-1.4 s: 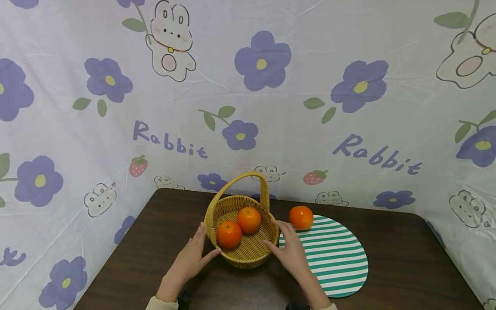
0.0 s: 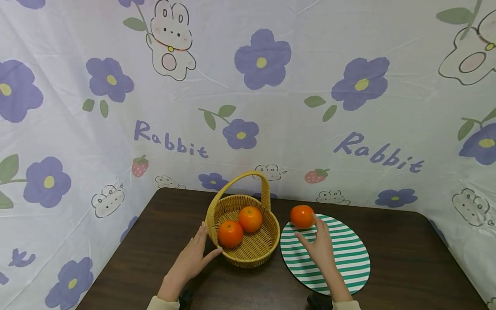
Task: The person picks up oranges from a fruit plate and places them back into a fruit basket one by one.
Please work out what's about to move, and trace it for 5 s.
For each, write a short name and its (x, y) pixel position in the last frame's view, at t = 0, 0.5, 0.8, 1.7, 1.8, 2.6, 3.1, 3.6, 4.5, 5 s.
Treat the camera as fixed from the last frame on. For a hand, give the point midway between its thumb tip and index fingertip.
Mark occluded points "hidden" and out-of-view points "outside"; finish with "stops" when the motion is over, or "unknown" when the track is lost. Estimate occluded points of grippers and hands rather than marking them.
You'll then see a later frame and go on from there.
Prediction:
orange: (302, 217) (302, 217) (302, 217) (302, 216) (302, 216) (302, 217) (299, 215) (293, 212) (274, 218) (266, 225)
right hand: (303, 217) (304, 211) (303, 210) (301, 208) (302, 208) (301, 208) (298, 207) (293, 205) (276, 211) (268, 219)

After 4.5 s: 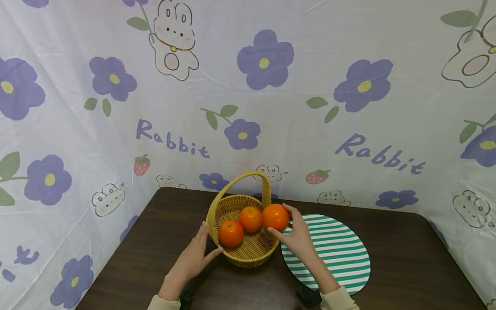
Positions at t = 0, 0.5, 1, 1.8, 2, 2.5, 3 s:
orange: (275, 218) (267, 225) (264, 229) (262, 232) stops
right hand: (277, 211) (269, 219) (266, 222) (264, 225) stops

